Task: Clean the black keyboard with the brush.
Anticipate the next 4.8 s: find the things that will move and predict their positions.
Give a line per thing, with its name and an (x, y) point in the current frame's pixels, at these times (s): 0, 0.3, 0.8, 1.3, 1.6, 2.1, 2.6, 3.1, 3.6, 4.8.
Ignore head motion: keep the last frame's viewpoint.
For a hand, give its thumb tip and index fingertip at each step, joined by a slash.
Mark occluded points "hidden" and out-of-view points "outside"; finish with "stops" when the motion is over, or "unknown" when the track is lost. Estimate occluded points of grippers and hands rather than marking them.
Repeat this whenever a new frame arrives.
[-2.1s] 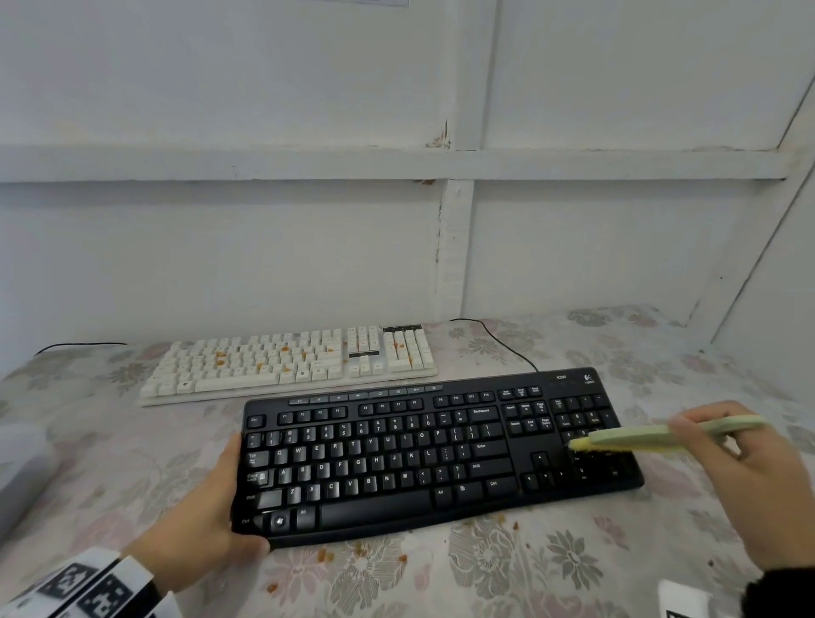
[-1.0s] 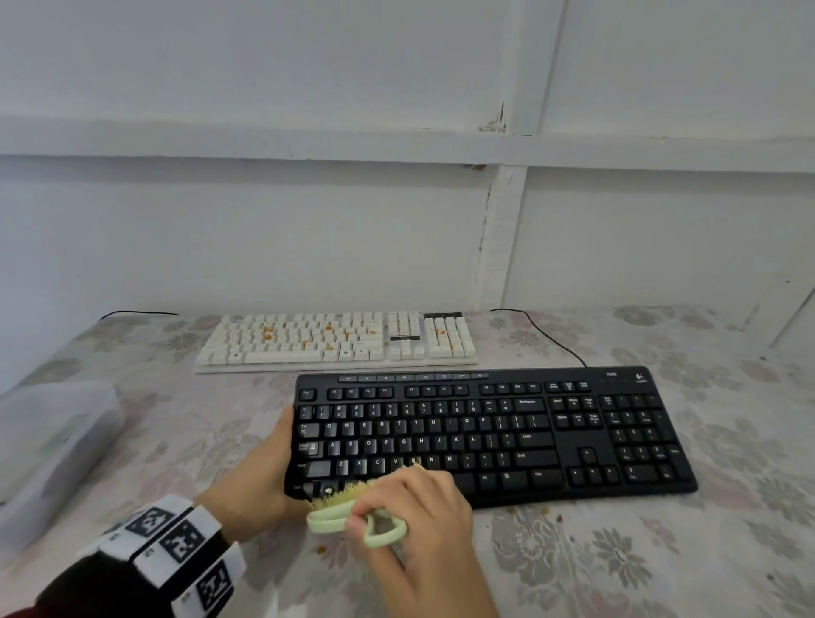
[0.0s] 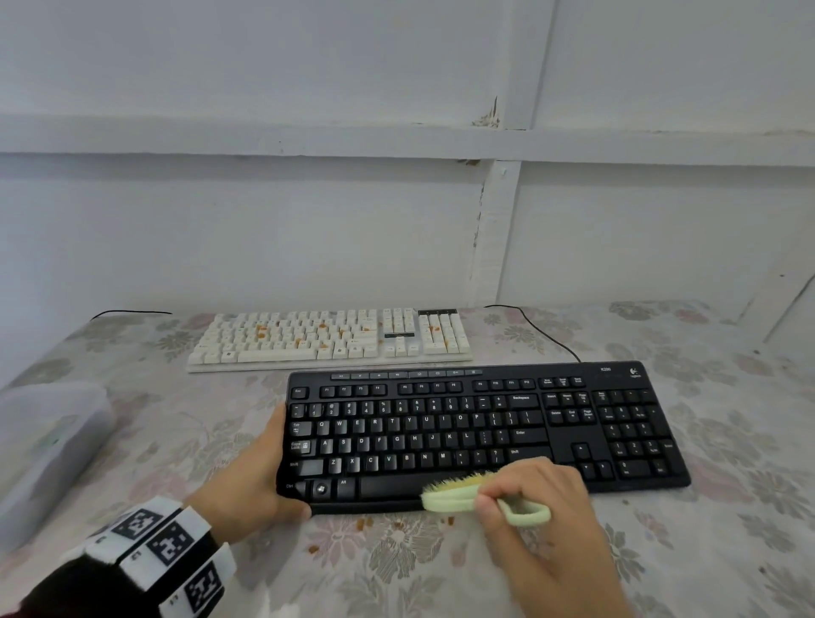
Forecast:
black keyboard: (480, 433) (479, 434) (477, 435) (473, 436) (471, 436) (472, 436) (473, 436) hidden hidden (466, 442)
green hand brush with yellow bristles: (475, 498) (515, 492) (566, 486) (597, 480) (641, 471) (671, 471) (734, 465) hidden hidden (734, 462)
right hand: (474, 507)/(477, 508) (530, 501)/(527, 499) (574, 492)/(576, 492) (601, 476)/(611, 485) (648, 468)/(657, 475) (671, 459)/(690, 463) (740, 436)/(746, 452) unknown

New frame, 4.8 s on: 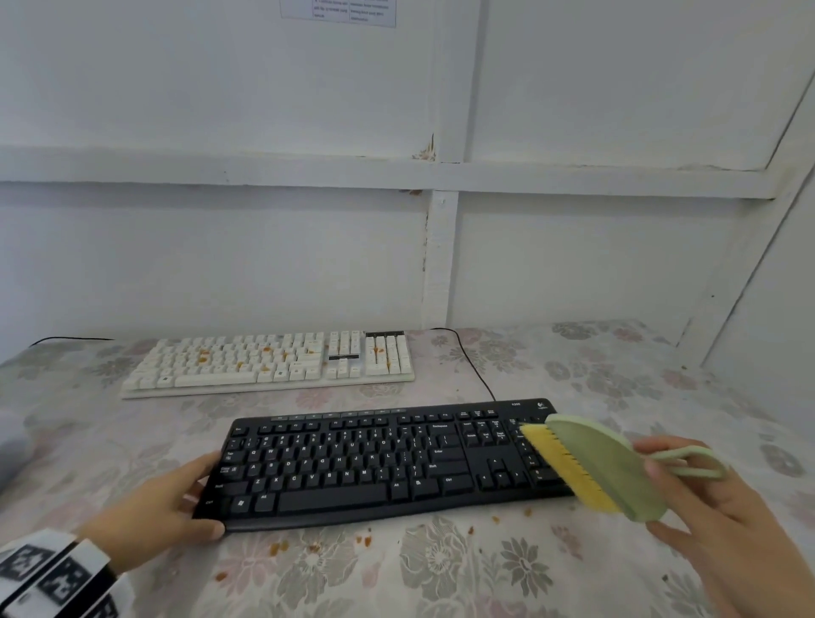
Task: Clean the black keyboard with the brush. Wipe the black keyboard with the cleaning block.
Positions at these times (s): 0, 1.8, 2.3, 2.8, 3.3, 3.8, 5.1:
black keyboard: (395, 461) hidden hidden (347, 437) (347, 437) (347, 437) (397, 458)
green hand brush with yellow bristles: (609, 466) outside outside stops
grey cleaning cloth: hidden outside outside outside outside (119, 376) (355, 437)
left hand: (219, 547)/(232, 460) outside unknown
right hand: (679, 506)/(624, 454) outside outside outside outside (160, 341)/(167, 323) (339, 412)/(337, 402)

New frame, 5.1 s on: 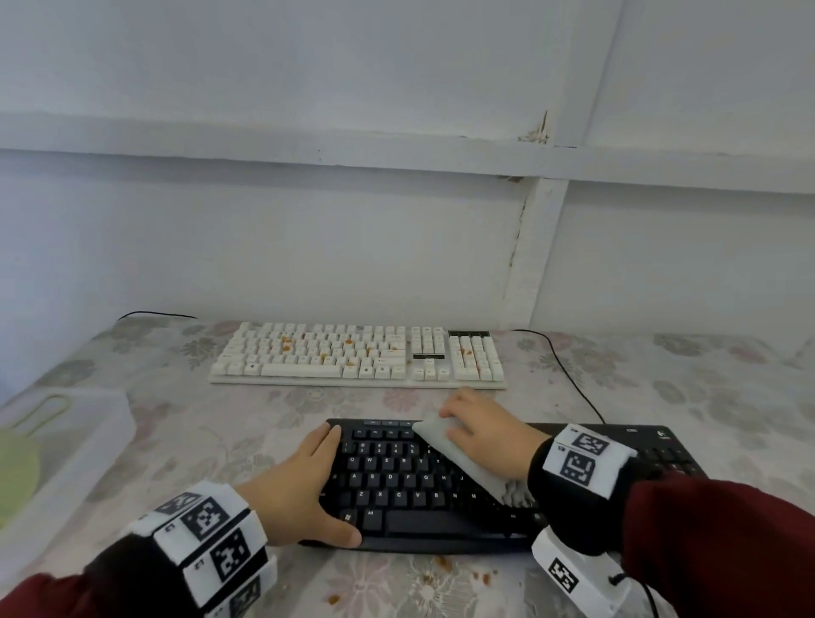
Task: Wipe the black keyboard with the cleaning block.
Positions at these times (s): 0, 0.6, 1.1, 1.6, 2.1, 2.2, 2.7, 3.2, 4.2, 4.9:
grey cleaning cloth: (469, 459) (382, 417) (414, 425) (592, 431) (399, 414) (371, 422) (485, 427) (578, 425) (527, 422) (642, 426)
left hand: (371, 538)/(342, 409) (343, 550)/(355, 435) (341, 544)/(349, 431) (340, 544)/(347, 431) (323, 548)/(342, 440) (325, 547)/(343, 438) (328, 546)/(338, 439) (327, 547)/(339, 442) (326, 548)/(339, 437) (326, 549)/(344, 443)
right hand: (442, 424)/(434, 411) (358, 397)/(358, 400) (397, 411)/(392, 404) (585, 411)/(563, 411) (375, 397)/(377, 403) (354, 400)/(354, 404) (460, 410)/(466, 423) (563, 410)/(566, 414) (505, 415)/(498, 413) (615, 412)/(605, 419)

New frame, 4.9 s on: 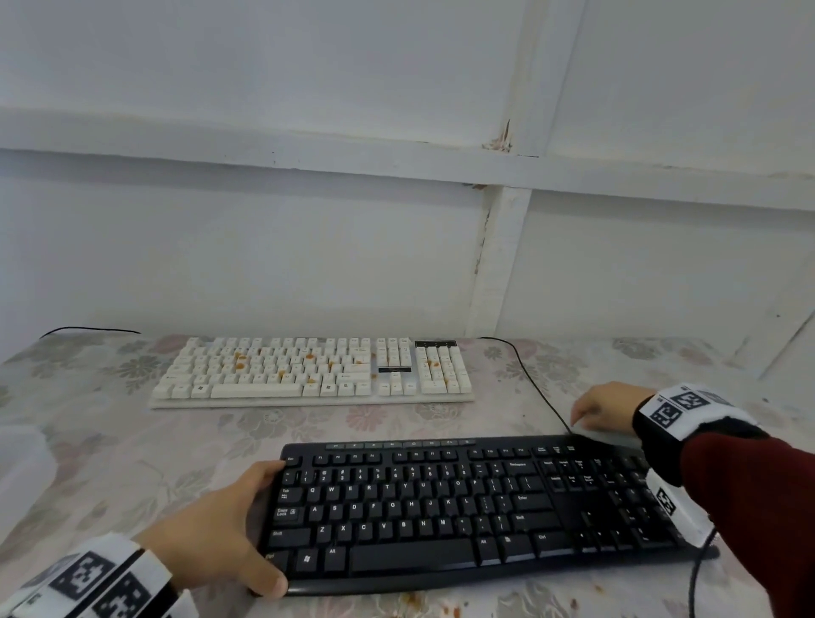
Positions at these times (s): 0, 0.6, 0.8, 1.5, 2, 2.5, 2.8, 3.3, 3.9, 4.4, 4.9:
black keyboard: (478, 508) (478, 508) (477, 507) (479, 509) (476, 511) (474, 512) (473, 510) (468, 512) (472, 510) (466, 514) (460, 512)
grey cleaning cloth: (606, 436) (616, 437) (635, 436) (328, 465) (392, 460) (463, 449) (312, 452) (436, 458) (307, 460) (463, 453) (541, 460)
left hand: (282, 599)/(303, 473) (294, 586)/(300, 453) (295, 575)/(301, 448) (300, 558)/(306, 475) (295, 577)/(301, 450) (296, 575)/(308, 461) (296, 575)/(308, 475) (296, 580)/(310, 465) (294, 580)/(314, 474) (297, 579)/(308, 468) (300, 572)/(302, 469)
right hand: (579, 421)/(570, 428) (588, 419)/(579, 422) (611, 420)/(606, 423) (309, 442)/(315, 445) (387, 439)/(387, 434) (442, 419)/(444, 432) (313, 433)/(316, 441) (427, 433)/(421, 443) (294, 439)/(305, 447) (458, 429)/(460, 435) (525, 432)/(510, 422)

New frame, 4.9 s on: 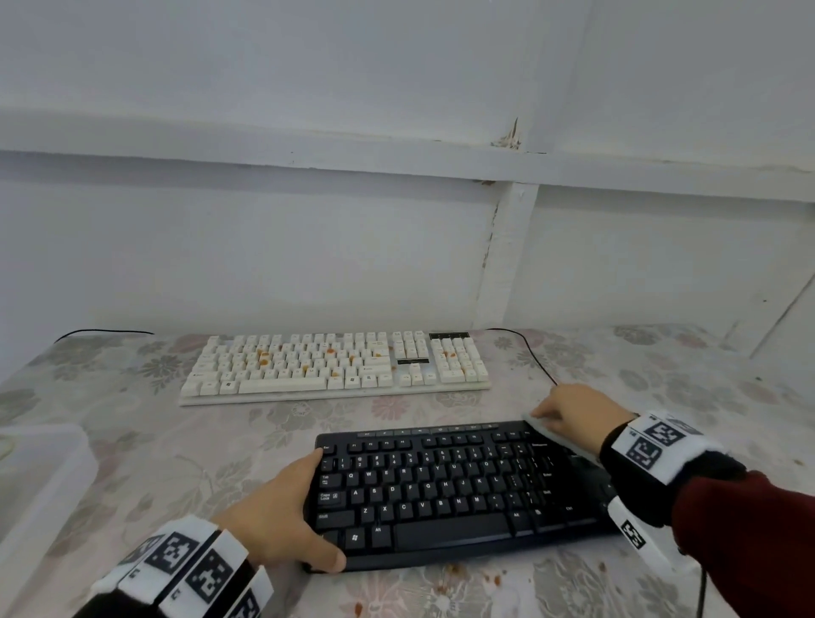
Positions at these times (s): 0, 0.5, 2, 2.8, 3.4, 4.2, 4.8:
grey cleaning cloth: (560, 440) (604, 427) (645, 432) (340, 456) (475, 440) (413, 447) (325, 455)
left hand: (351, 549)/(345, 454) (352, 548)/(348, 465) (349, 553)/(344, 454) (338, 558)/(329, 446) (340, 570)/(329, 447) (340, 559)/(333, 445) (337, 562)/(329, 444)
right hand: (544, 415)/(528, 407) (582, 401)/(577, 405) (632, 410)/(624, 407) (368, 448)/(370, 459) (465, 426)/(468, 429) (415, 434)/(426, 448) (320, 442)/(334, 458)

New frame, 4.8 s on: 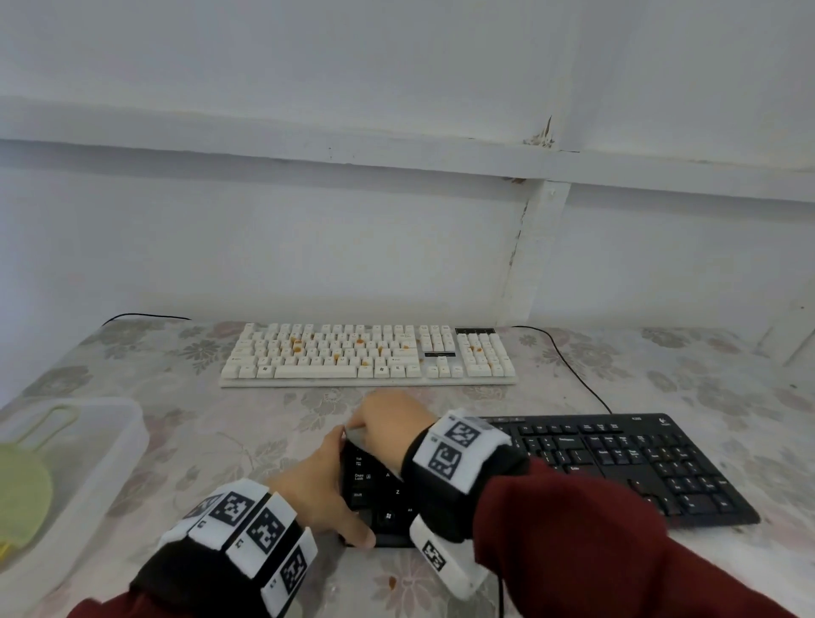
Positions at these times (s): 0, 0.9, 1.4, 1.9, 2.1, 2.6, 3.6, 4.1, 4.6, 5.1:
grey cleaning cloth: (358, 438) (516, 437) (561, 440) (600, 433) (544, 445) (614, 434) (650, 439) (646, 442) (534, 425) (366, 449)
left hand: (372, 538)/(361, 428) (375, 537)/(365, 431) (374, 542)/(359, 430) (377, 556)/(365, 434) (383, 557)/(365, 434) (380, 558)/(368, 435) (380, 558)/(367, 435) (381, 556)/(362, 432) (380, 556)/(365, 434) (371, 536)/(361, 430)
right hand: (354, 426)/(366, 442) (516, 424)/(497, 426) (545, 419)/(550, 429) (586, 409)/(572, 407) (542, 423)/(537, 436) (592, 409)/(583, 408) (639, 417)/(640, 428) (632, 414)/(626, 415) (510, 405)/(520, 434) (382, 446)/(388, 459)

